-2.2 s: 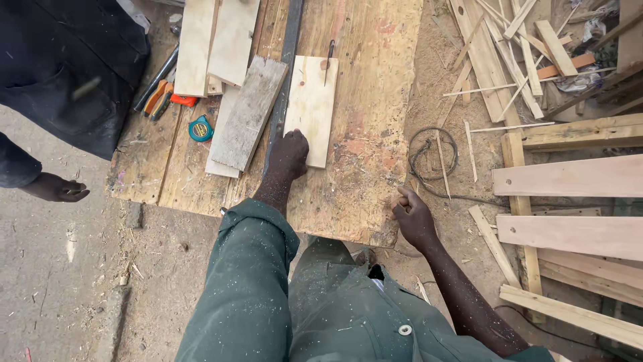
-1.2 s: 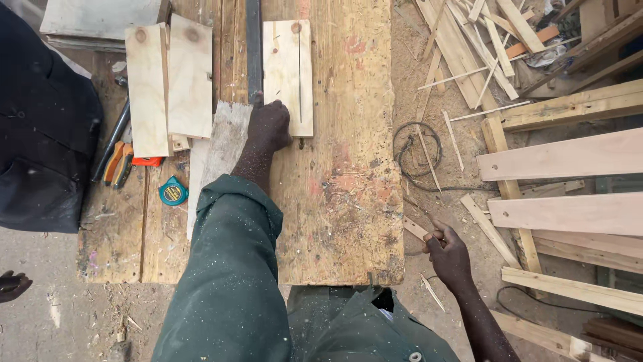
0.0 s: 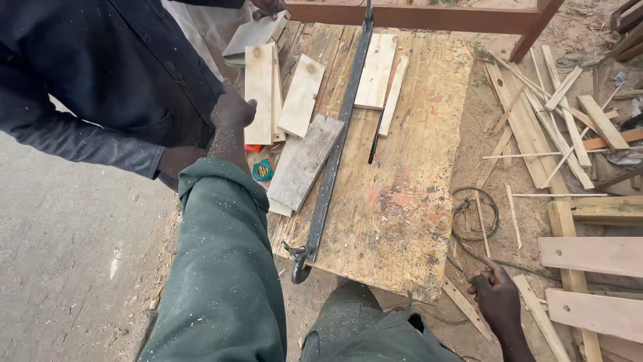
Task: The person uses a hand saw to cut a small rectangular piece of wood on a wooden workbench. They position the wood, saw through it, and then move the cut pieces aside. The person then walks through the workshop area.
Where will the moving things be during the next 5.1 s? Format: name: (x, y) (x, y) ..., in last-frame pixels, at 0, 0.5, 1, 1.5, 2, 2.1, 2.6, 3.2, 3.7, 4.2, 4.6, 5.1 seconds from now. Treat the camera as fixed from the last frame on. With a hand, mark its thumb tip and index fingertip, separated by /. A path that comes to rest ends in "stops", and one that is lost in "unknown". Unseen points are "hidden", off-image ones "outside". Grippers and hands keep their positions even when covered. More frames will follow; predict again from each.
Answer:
white painted board with notched corner: (251, 35) (251, 35) (251, 35) (251, 35) (268, 97) (269, 115) (265, 119) (310, 102) (401, 233) (360, 222) (361, 209) (364, 193)
left hand: (253, 100)/(222, 79) (258, 101)/(221, 88) (258, 102)/(224, 92) (269, 84)/(229, 73) (275, 62)/(259, 60) (274, 80)/(256, 69) (281, 122)/(287, 91) (312, 86)/(303, 63) (387, 225)/(365, 199) (354, 295)/(351, 255) (340, 260)/(342, 239) (341, 239)/(343, 220)
right hand: (479, 273)/(484, 256) (486, 284)/(490, 262) (460, 259)/(462, 239) (455, 251)/(456, 233) (453, 242)/(456, 227) (454, 242)/(456, 227) (446, 233)/(451, 221) (437, 226)/(437, 209) (441, 264)/(439, 274) (387, 270)/(399, 264) (378, 279)/(390, 247) (380, 256)/(388, 237)

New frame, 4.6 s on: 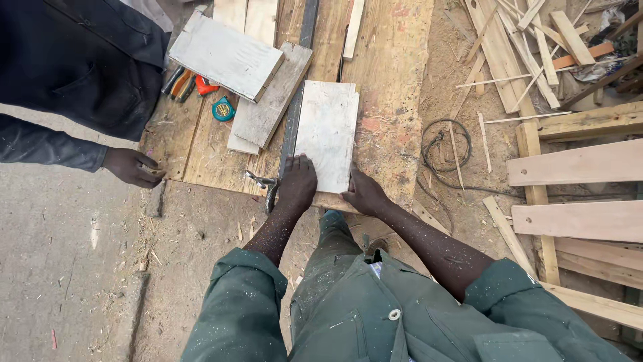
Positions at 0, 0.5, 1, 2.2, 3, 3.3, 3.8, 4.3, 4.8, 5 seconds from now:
white painted board with notched corner: (328, 136) (332, 109) (339, 65) outside (219, 23) stops
white painted board: (225, 55) (225, 55) (225, 55) (225, 55) (225, 55) (225, 55) (194, 67) (191, 60) (339, 62) (363, 128)
left hand: (308, 182)/(307, 161) (308, 163)/(308, 144) (312, 137)/(312, 125) (319, 62)/(319, 51) outside outside (213, 64)/(199, 69) (210, 84)/(194, 74) (300, 30)/(289, 47) (335, 128)/(321, 121)
right hand: (343, 193)/(354, 162) (346, 172)/(354, 155) (348, 147)/(356, 132) (356, 68)/(362, 56) (398, 81)/(395, 81) (406, 93)/(396, 102) (407, 100)/(397, 110) (403, 121)/(396, 124) (370, 115)/(355, 104) (393, 157)/(389, 168)

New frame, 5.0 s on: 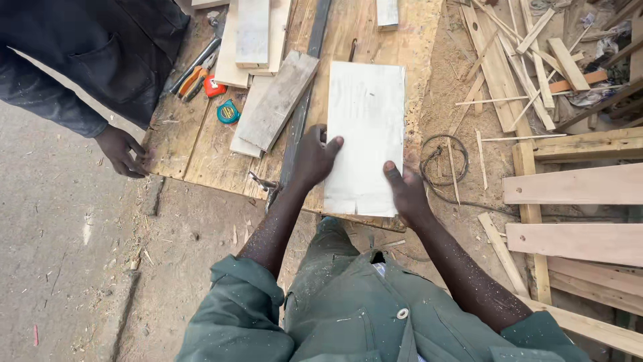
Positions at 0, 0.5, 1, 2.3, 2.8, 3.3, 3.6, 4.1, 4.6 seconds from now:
white painted board: (366, 139) (326, 149) (330, 143) (339, 95) (343, 65) (349, 41) (343, 11) outside hidden
left hand: (339, 137)/(326, 130) (325, 215)/(319, 179) (307, 186)/(307, 166) (318, 130)/(317, 120) (322, 100)/(322, 88) (328, 72)/(329, 63) (331, 45)/(332, 41) outside (425, 28)/(416, 20)
right hand: (392, 168)/(387, 179) (335, 168)/(349, 188) (343, 199)/(351, 181) (353, 144)/(359, 130) (359, 110)/(364, 98) (363, 86)/(368, 76) (381, 50)/(388, 43) (432, 91)/(439, 87) (471, 181)/(467, 168)

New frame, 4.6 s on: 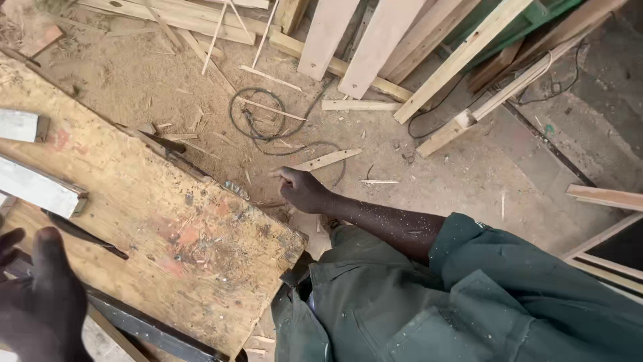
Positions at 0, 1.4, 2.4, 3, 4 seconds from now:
left hand: (41, 231)/(23, 231) (346, 226)/(335, 233) (625, 84)/(606, 84) (604, 92)/(584, 101) outside
right hand: (281, 186)/(267, 175) (527, 291)/(515, 282) outside outside outside

